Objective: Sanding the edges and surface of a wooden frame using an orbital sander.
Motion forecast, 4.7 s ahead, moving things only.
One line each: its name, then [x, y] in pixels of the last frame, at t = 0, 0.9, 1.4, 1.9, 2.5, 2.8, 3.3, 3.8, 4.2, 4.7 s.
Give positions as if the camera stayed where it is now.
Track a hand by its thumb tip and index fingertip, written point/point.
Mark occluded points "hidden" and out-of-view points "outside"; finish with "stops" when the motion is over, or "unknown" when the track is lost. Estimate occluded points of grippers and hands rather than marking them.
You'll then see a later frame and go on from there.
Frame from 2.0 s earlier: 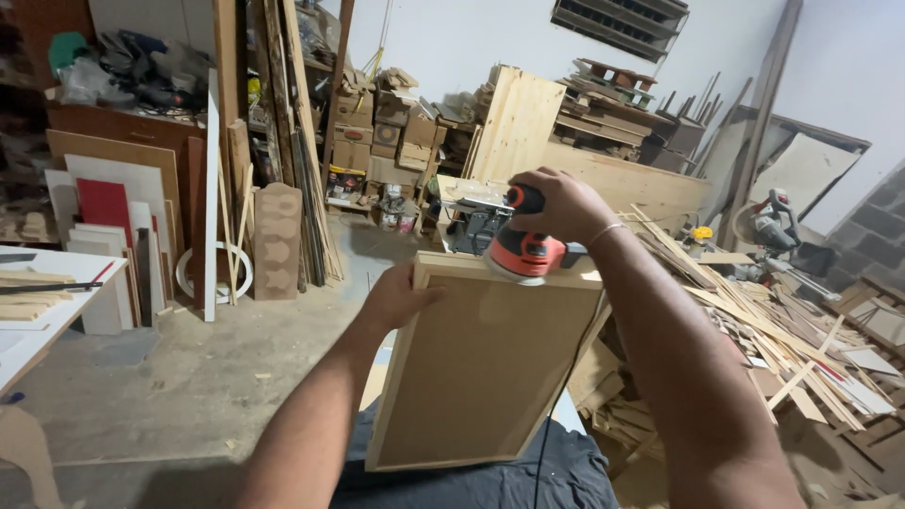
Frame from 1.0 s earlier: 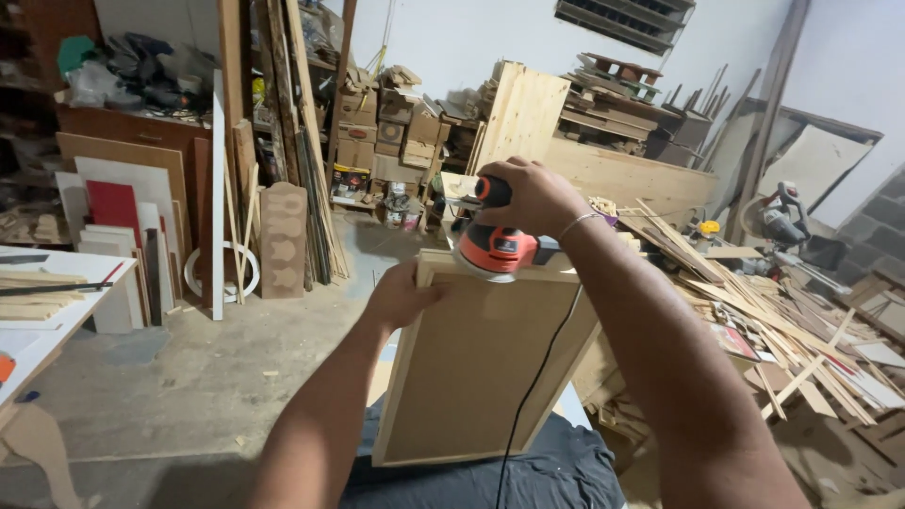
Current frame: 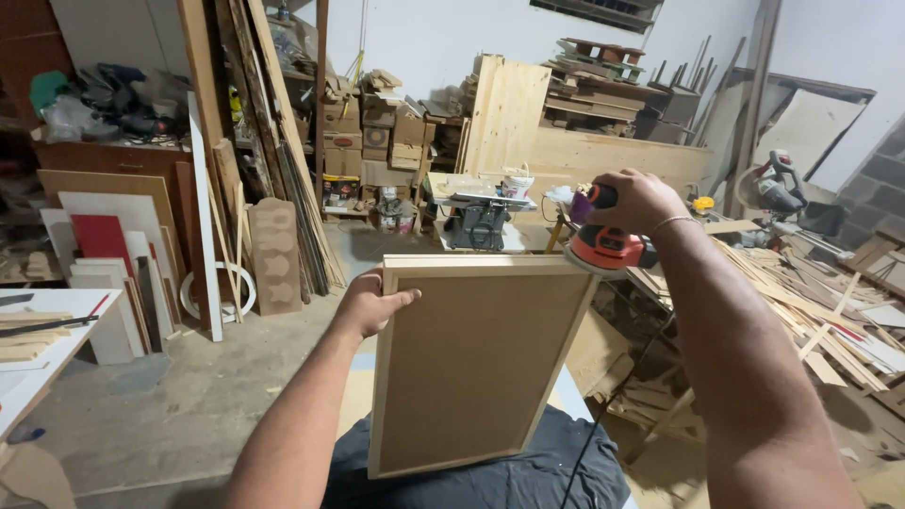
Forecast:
orange and black orbital sander: [605, 240] [547, 235] [460, 234] [415, 240] [514, 237] [566, 237] [608, 237] [592, 236] [555, 232] [479, 235]
right hand: [583, 219]/[594, 184] [528, 218]/[530, 179] [439, 220]/[438, 176] [388, 221]/[386, 171] [492, 219]/[496, 179] [542, 219]/[547, 183] [583, 214]/[596, 183] [566, 217]/[577, 182] [533, 216]/[537, 178] [457, 218]/[461, 177]

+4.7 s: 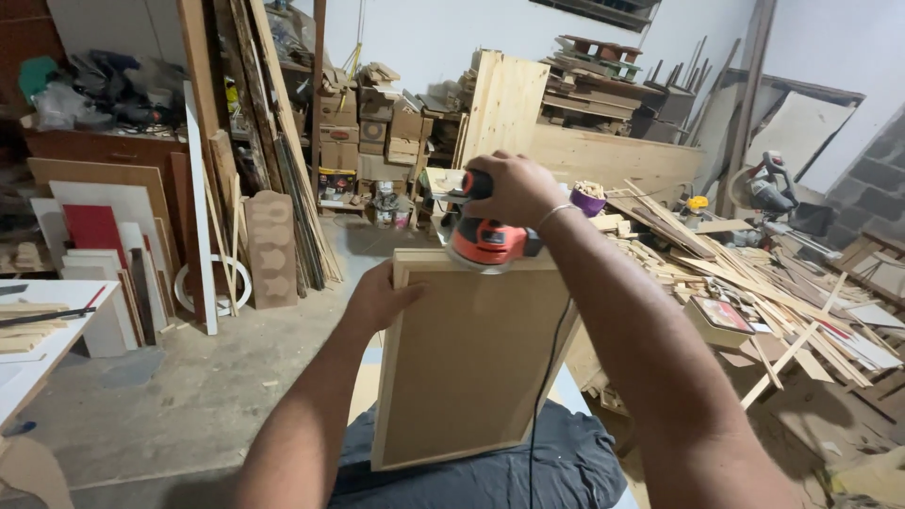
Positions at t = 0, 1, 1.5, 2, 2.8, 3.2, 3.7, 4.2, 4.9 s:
orange and black orbital sander: [486, 233] [521, 235] [594, 232] [615, 234] [603, 234] [561, 235] [472, 234] [406, 238] [467, 230]
wooden framed panels: [475, 362] [475, 358] [479, 359] [482, 355] [480, 357] [479, 358] [463, 361] [450, 363] [456, 354]
right hand: [465, 216]/[469, 175] [499, 219]/[500, 175] [571, 212]/[580, 179] [593, 211]/[603, 180] [587, 215]/[591, 179] [544, 218]/[546, 174] [458, 219]/[451, 171] [382, 220]/[377, 168] [453, 212]/[447, 164]

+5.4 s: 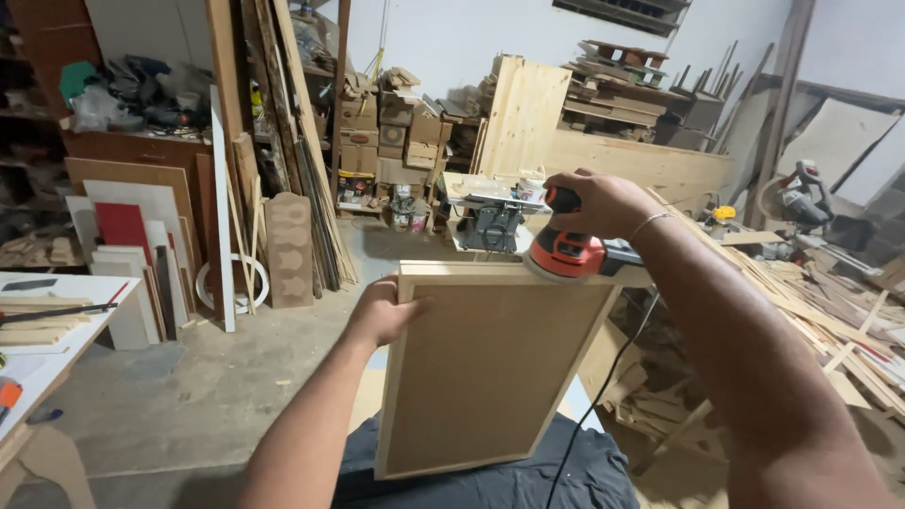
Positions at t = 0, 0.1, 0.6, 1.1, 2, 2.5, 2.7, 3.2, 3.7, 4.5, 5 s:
orange and black orbital sander: [568, 246] [584, 245] [641, 246] [707, 319] [602, 460] [604, 461] [607, 464] [606, 478] [603, 477] [590, 479] [599, 469]
wooden framed panels: [488, 370] [490, 369] [494, 367] [497, 364] [489, 347] [497, 358] [491, 363] [480, 359] [492, 376] [503, 368] [488, 371]
left hand: [440, 305]/[423, 294] [432, 308]/[418, 295] [432, 303]/[422, 294] [437, 300]/[430, 295] [420, 314]/[405, 310] [419, 318]/[401, 305] [409, 323]/[396, 318] [402, 315]/[387, 316] [409, 336]/[397, 329] [424, 345]/[408, 335] [409, 378]/[404, 365]
right hand: [552, 229]/[547, 186] [566, 228]/[561, 185] [622, 227]/[623, 189] [695, 292]/[705, 279] [592, 454]/[599, 425] [588, 448]/[593, 421] [591, 451]/[594, 433] [591, 464]/[595, 441] [590, 463]/[592, 441] [577, 468]/[585, 433] [584, 335]/[637, 292]

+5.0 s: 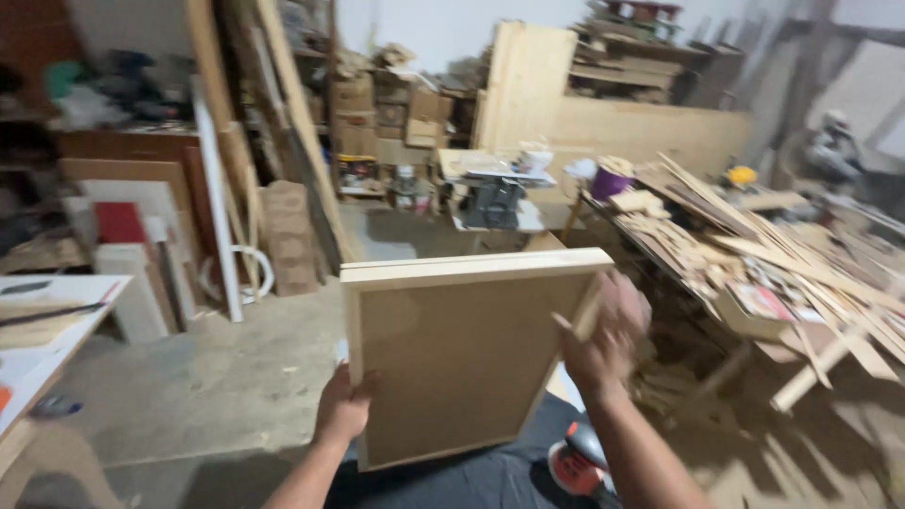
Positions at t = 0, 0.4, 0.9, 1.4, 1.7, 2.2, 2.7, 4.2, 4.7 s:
wooden framed panels: [460, 361] [447, 355] [455, 355] [498, 288] [472, 344] [453, 398] [472, 395] [454, 390] [428, 393]
left hand: [376, 372]/[374, 358] [377, 381]/[364, 383] [382, 398]/[370, 398] [393, 316]/[367, 320] [465, 310]/[434, 290] [485, 366]/[461, 344] [498, 378]/[469, 358] [301, 392]/[290, 365] [281, 371]/[299, 378]
right hand: [553, 322]/[605, 275] [434, 298]/[441, 252] [579, 292]/[567, 290] [647, 268]/[615, 274] [575, 362]/[553, 364] [542, 418]/[521, 433] [578, 400]/[593, 377] [470, 388]/[491, 349] [378, 409]/[395, 360]

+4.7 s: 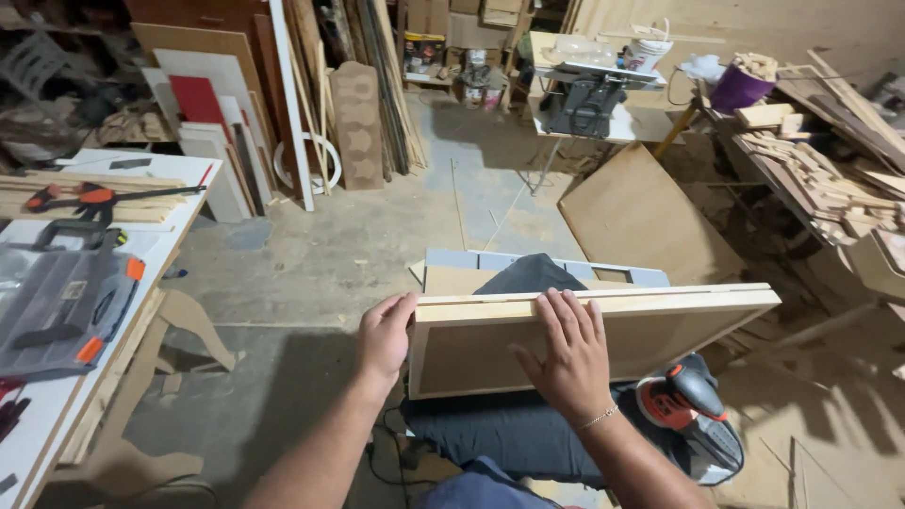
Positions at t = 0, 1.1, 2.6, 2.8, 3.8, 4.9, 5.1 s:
orange and black orbital sander: [679, 396] [695, 391] [846, 299] [834, 299] [835, 305] [787, 329] [771, 328]
wooden framed panels: [573, 339] [607, 342] [578, 339] [578, 343] [590, 345] [560, 340] [555, 337]
left hand: [413, 295]/[428, 302] [644, 319]/[655, 274] [646, 327]/[635, 288] [647, 329]/[635, 291] [596, 337]/[574, 313] [454, 354]/[446, 323] [456, 353]/[447, 324]
right hand: [512, 346]/[538, 300] [683, 394]/[703, 358] [858, 277]/[877, 227] [830, 277]/[841, 226] [837, 290]/[858, 235] [791, 293]/[829, 258] [774, 293]/[813, 257]

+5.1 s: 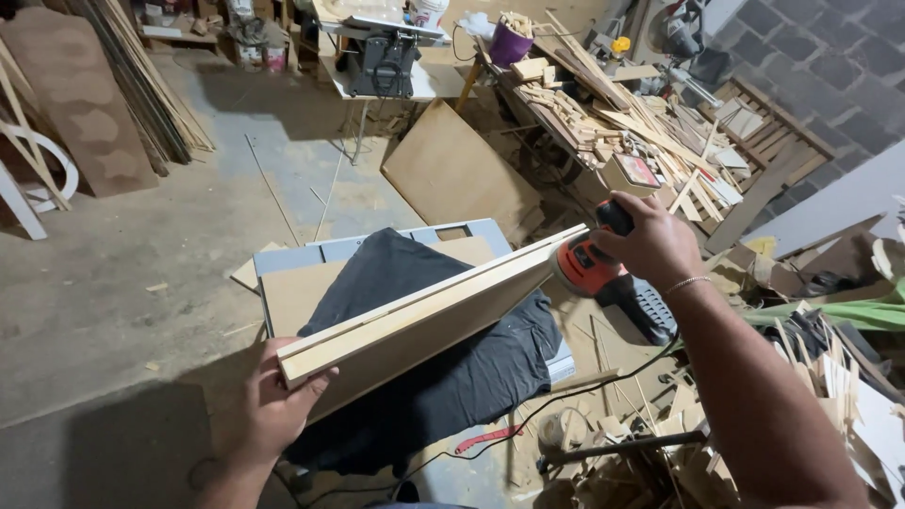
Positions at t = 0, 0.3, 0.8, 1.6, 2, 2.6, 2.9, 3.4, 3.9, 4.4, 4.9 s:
orange and black orbital sander: [594, 260] [581, 265] [545, 278] [510, 292] [521, 282] [435, 338] [405, 357] [338, 385] [261, 398] [226, 402] [209, 389]
wooden framed panels: [431, 322] [432, 320] [417, 325] [411, 328] [413, 326] [416, 324] [416, 319] [411, 314] [421, 301] [427, 291] [432, 287]
left hand: [331, 377]/[311, 348] [334, 376]/[319, 347] [355, 363]/[329, 349] [348, 358]/[324, 347] [351, 364]/[326, 354] [339, 364]/[323, 349] [341, 371]/[326, 353] [338, 372]/[328, 357] [338, 371]/[326, 354] [331, 381]/[322, 361] [311, 375]/[306, 371]
right hand: [593, 233]/[610, 196] [583, 240]/[598, 200] [545, 265]/[558, 204] [509, 283]/[509, 214] [522, 273]/[528, 205] [439, 331]/[449, 249] [412, 351]/[422, 264] [340, 387]/[357, 290] [265, 397]/[270, 298] [233, 407]/[233, 302] [211, 393]/[224, 288]

